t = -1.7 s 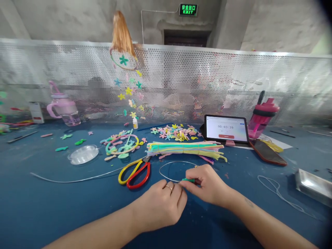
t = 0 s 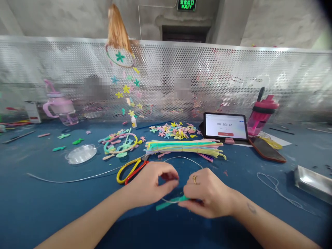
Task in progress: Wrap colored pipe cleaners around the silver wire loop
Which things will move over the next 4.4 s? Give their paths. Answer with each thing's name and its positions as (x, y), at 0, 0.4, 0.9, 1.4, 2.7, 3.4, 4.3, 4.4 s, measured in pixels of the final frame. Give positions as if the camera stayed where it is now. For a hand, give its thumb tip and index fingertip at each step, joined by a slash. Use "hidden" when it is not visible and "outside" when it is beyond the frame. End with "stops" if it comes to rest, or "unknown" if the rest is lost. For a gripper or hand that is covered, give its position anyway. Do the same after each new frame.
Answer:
silver wire loop: (181, 177) (182, 183) (180, 166) (181, 174) (180, 168) (181, 187) (180, 170) (180, 171)
green pipe cleaner: (174, 201) (180, 208) (181, 177) (182, 190) (188, 178) (177, 225) (188, 180) (188, 181)
left hand: (175, 184)/(177, 189) (174, 205)/(178, 208) (173, 186)/(176, 192) (174, 178)/(171, 186) (179, 191)/(181, 184) (171, 226)/(179, 235) (180, 199)/(182, 191) (181, 203)/(181, 194)
right hand: (182, 202)/(197, 203) (182, 215)/(195, 213) (182, 176)/(198, 182) (181, 194)/(198, 195) (180, 177)/(198, 183) (177, 232)/(197, 223) (181, 183)/(200, 186) (182, 183)/(200, 187)

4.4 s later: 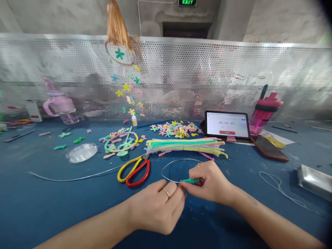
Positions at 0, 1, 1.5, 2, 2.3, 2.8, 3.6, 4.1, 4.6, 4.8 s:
silver wire loop: (182, 171) (182, 168) (182, 170) (185, 179) (188, 179) (188, 173) (186, 181) (185, 168) (184, 170) (184, 173)
green pipe cleaner: (190, 181) (184, 177) (193, 179) (176, 214) (180, 213) (181, 197) (182, 209) (190, 179) (191, 181) (191, 185)
left hand: (183, 204)/(183, 195) (178, 191)/(182, 183) (183, 198)/(183, 187) (183, 205)/(184, 219) (184, 216)/(183, 212) (184, 202)/(180, 200) (182, 209)/(182, 212) (179, 185)/(181, 184) (181, 199)/(188, 191) (179, 176)/(182, 177)
right hand: (183, 183)/(202, 188) (183, 178)/(198, 186) (182, 182)/(184, 184) (181, 213)/(195, 207) (181, 208)/(195, 203) (185, 192)/(189, 196) (183, 212)/(196, 213) (186, 181)/(193, 187) (189, 180)/(196, 187) (188, 189)/(193, 192)

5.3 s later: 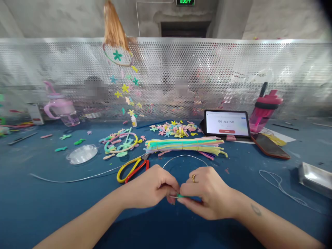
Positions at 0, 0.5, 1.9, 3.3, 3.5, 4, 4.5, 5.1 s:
silver wire loop: (185, 173) (181, 166) (187, 162) (180, 168) (181, 167) (186, 159) (185, 174) (182, 173)
green pipe cleaner: (180, 196) (187, 177) (184, 184) (190, 177) (192, 175) (188, 181) (183, 187) (194, 181)
left hand: (172, 191)/(178, 203) (172, 191)/(178, 180) (188, 187)/(181, 204) (171, 180)/(179, 177) (173, 181)/(181, 177) (181, 179)/(189, 168) (182, 188)/(182, 190) (176, 187)/(180, 184)
right hand: (181, 200)/(186, 202) (180, 179)/(186, 184) (185, 184)/(197, 190) (182, 179)/(186, 185) (182, 175)/(190, 183) (190, 163)/(196, 175) (184, 191)/(190, 195) (184, 185)/(194, 192)

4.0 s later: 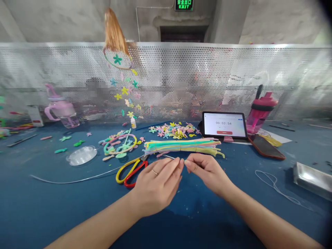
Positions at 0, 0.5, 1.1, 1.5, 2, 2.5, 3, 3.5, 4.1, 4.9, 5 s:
silver wire loop: (182, 158) (180, 172) (177, 171) (177, 167) (177, 164) (178, 168) (178, 168) (179, 169) (179, 169) (179, 173) (179, 174)
green pipe cleaner: (183, 179) (178, 185) (189, 179) (182, 175) (179, 168) (177, 175) (177, 176) (178, 176) (178, 176) (179, 185) (179, 191)
left hand: (176, 177)/(184, 167) (177, 185)/(177, 187) (171, 184)/(175, 182) (169, 182)/(173, 175) (165, 171)/(169, 167) (168, 177)/(168, 179) (166, 177)/(170, 181) (166, 178)/(170, 182) (163, 178)/(170, 181) (165, 185)/(173, 189) (168, 191)/(172, 196)
right hand: (185, 162)/(191, 174) (179, 188)/(185, 192) (179, 182)/(188, 189) (183, 180)/(181, 181) (184, 170)/(186, 176) (183, 176)/(184, 179) (183, 175)/(185, 180) (183, 176)/(187, 182) (184, 177)/(187, 182) (183, 189)/(186, 189) (181, 195)/(185, 194)

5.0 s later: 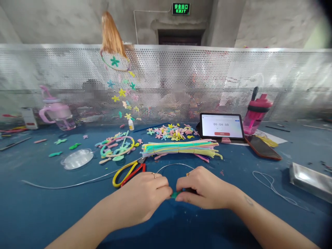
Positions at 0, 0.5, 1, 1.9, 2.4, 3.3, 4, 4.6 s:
silver wire loop: (175, 177) (183, 178) (187, 183) (184, 179) (183, 164) (186, 161) (197, 170) (192, 166)
green pipe cleaner: (175, 195) (177, 198) (184, 206) (181, 191) hidden hidden (217, 154) (212, 159)
light blue pipe cleaner: hidden hidden hidden hidden hidden (127, 95) (185, 147) (199, 171)
bundle of pastel pipe cleaners: (180, 149) (180, 149) (186, 147) (192, 157) (189, 153) (182, 150) stops
left hand: (164, 195)/(168, 200) (176, 208)/(174, 203) (177, 152)/(175, 152) (161, 139)/(158, 145) (167, 141)/(158, 152) (93, 97)/(105, 119) (175, 152)/(178, 144) (182, 196)/(190, 198)
right hand: (177, 199)/(182, 198) (179, 201)/(184, 201) (185, 215)/(187, 207) (183, 193)/(187, 196) (185, 173)/(186, 175) (186, 169)/(189, 172) (210, 144)/(205, 150) (208, 142)/(210, 157)

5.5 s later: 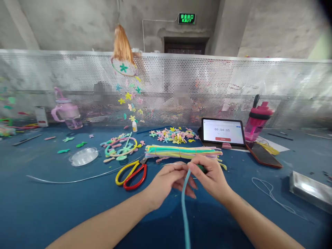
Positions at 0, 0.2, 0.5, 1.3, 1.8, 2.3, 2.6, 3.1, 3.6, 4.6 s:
silver wire loop: (182, 172) (182, 172) (181, 173) (181, 171) (180, 172) (181, 172) (185, 166) (178, 188) (175, 180) (173, 180)
light blue pipe cleaner: (184, 204) (176, 208) (173, 209) (172, 205) (168, 205) (169, 205) (179, 200) (171, 216) (152, 188) hidden
left hand: (189, 171)/(194, 177) (193, 175)/(193, 181) (191, 172)/(185, 183) (188, 166)/(186, 161) (187, 166)/(183, 169) (187, 164)/(184, 169) (179, 158)/(167, 177) (183, 206)/(190, 200) (176, 166)/(179, 172) (175, 199)/(176, 202)
right hand: (189, 164)/(192, 175) (189, 165)/(192, 176) (188, 165)/(195, 179) (190, 161)/(190, 162) (190, 163)/(190, 167) (189, 162)/(192, 168) (196, 158)/(199, 162) (187, 194)/(187, 194) (187, 182)/(189, 187) (185, 198)/(188, 198)

